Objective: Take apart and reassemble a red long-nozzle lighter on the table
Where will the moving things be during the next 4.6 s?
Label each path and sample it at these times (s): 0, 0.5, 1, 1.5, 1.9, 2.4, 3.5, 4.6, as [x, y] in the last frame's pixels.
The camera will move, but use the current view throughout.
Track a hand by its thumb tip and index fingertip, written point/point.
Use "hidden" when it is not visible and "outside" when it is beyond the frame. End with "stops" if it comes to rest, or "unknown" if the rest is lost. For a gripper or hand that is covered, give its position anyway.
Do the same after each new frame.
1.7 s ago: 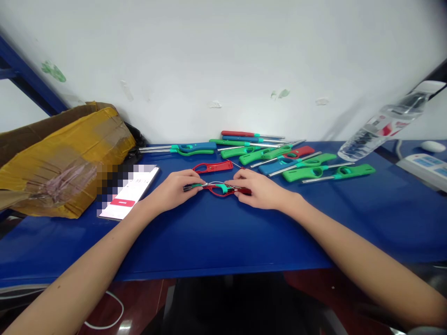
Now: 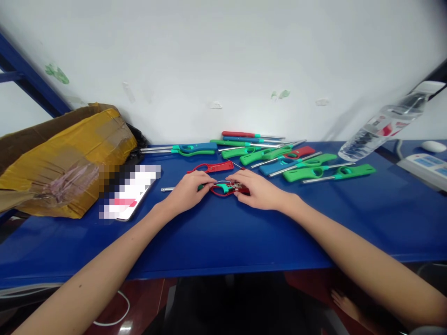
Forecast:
left hand: [213, 184]/[219, 183] [212, 186]/[219, 187] [213, 186]/[217, 189] [212, 188]/[217, 189] [213, 188]/[217, 190] [212, 188]/[216, 190] [212, 190]/[216, 184] [214, 193]/[215, 186]

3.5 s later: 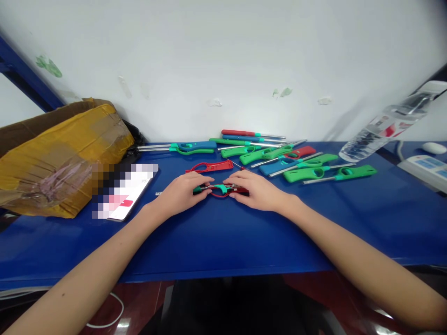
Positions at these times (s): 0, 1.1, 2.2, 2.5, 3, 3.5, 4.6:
left hand: [210, 190]/[215, 184] [213, 193]/[213, 185] [210, 186]/[212, 187] [206, 179]/[208, 182] [205, 190]/[211, 188] [207, 191]/[212, 188] [209, 191]/[212, 191]

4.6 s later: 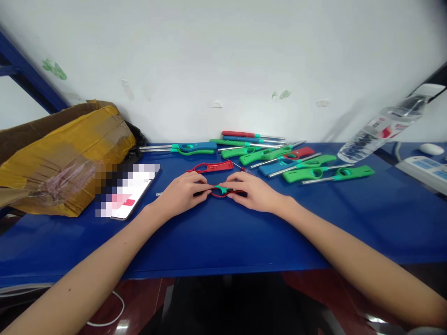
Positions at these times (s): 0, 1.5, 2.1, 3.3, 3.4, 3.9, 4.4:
red lighter casing half: [214, 167] [214, 167] [214, 167] [214, 167] [210, 167] [235, 144] [257, 162]
left hand: [210, 191]/[213, 190] [211, 191]/[213, 187] [219, 204]/[228, 192] [215, 194]/[225, 186] [214, 194]/[224, 185] [208, 185]/[213, 176] [207, 192]/[207, 181]
right hand: [231, 195]/[219, 188] [230, 197]/[218, 189] [254, 161]/[249, 158] [224, 165]/[219, 161] [218, 167]/[215, 162] [232, 148]/[227, 141] [252, 146]/[241, 150]

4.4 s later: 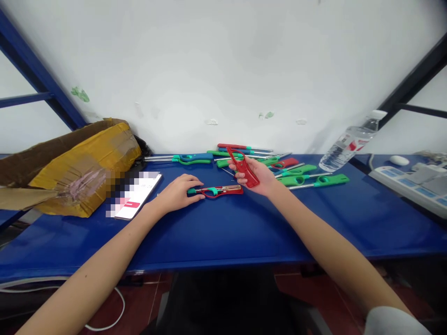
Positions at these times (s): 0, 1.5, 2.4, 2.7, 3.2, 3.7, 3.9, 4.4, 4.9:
red lighter casing half: [242, 169] [217, 188] stops
left hand: [204, 197]/[204, 187] [196, 192]/[198, 189] [195, 191]/[196, 189] [196, 192]/[197, 188] [201, 190]/[205, 187] [202, 191]/[205, 186] [206, 192]/[208, 183] [209, 194]/[211, 187] [211, 195]/[212, 187]
right hand: [243, 157]/[233, 160] [222, 196]/[216, 186] stops

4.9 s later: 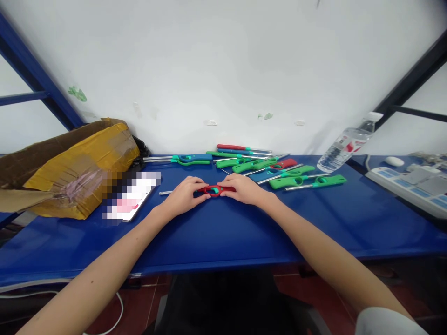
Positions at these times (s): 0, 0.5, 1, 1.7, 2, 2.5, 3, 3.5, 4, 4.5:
red long-nozzle lighter: [212, 192] [215, 191] [214, 192] [212, 189] [211, 188] [210, 187] [212, 187] [211, 184] stops
left hand: [210, 196]/[211, 187] [208, 194]/[211, 188] [208, 194]/[210, 188] [206, 193]/[207, 189] [205, 190]/[206, 189] [206, 191]/[206, 187] [207, 192]/[208, 185] [204, 189]/[204, 182] [202, 188]/[202, 182] [205, 187]/[208, 179]
right hand: [222, 194]/[217, 189] [229, 191]/[224, 187] [227, 192]/[224, 190] [225, 192]/[221, 187] [225, 192]/[222, 188] [224, 189]/[220, 185] [224, 190]/[223, 187] [228, 186]/[224, 180] [230, 186]/[226, 181] [223, 185]/[218, 180]

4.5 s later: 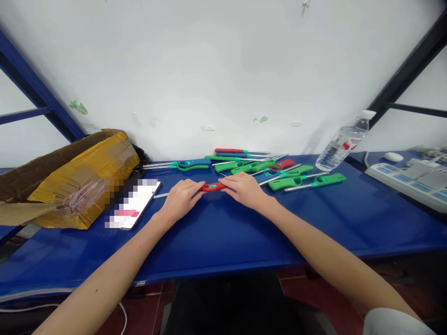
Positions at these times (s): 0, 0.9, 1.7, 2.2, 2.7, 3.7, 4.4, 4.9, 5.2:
left hand: [204, 192]/[207, 184] [210, 194]/[214, 186] [204, 193]/[206, 186] [204, 193]/[204, 190] [206, 194]/[208, 185] [203, 193]/[203, 183] [202, 193]/[203, 192] [202, 190]/[203, 187] [203, 192]/[205, 184]
right hand: [223, 189]/[218, 184] [218, 191]/[216, 186] [223, 193]/[222, 188] [227, 191]/[228, 188] [227, 192]/[225, 186] [229, 184]/[230, 186] [231, 188]/[230, 184] [232, 183]/[230, 180] [233, 182]/[230, 180]

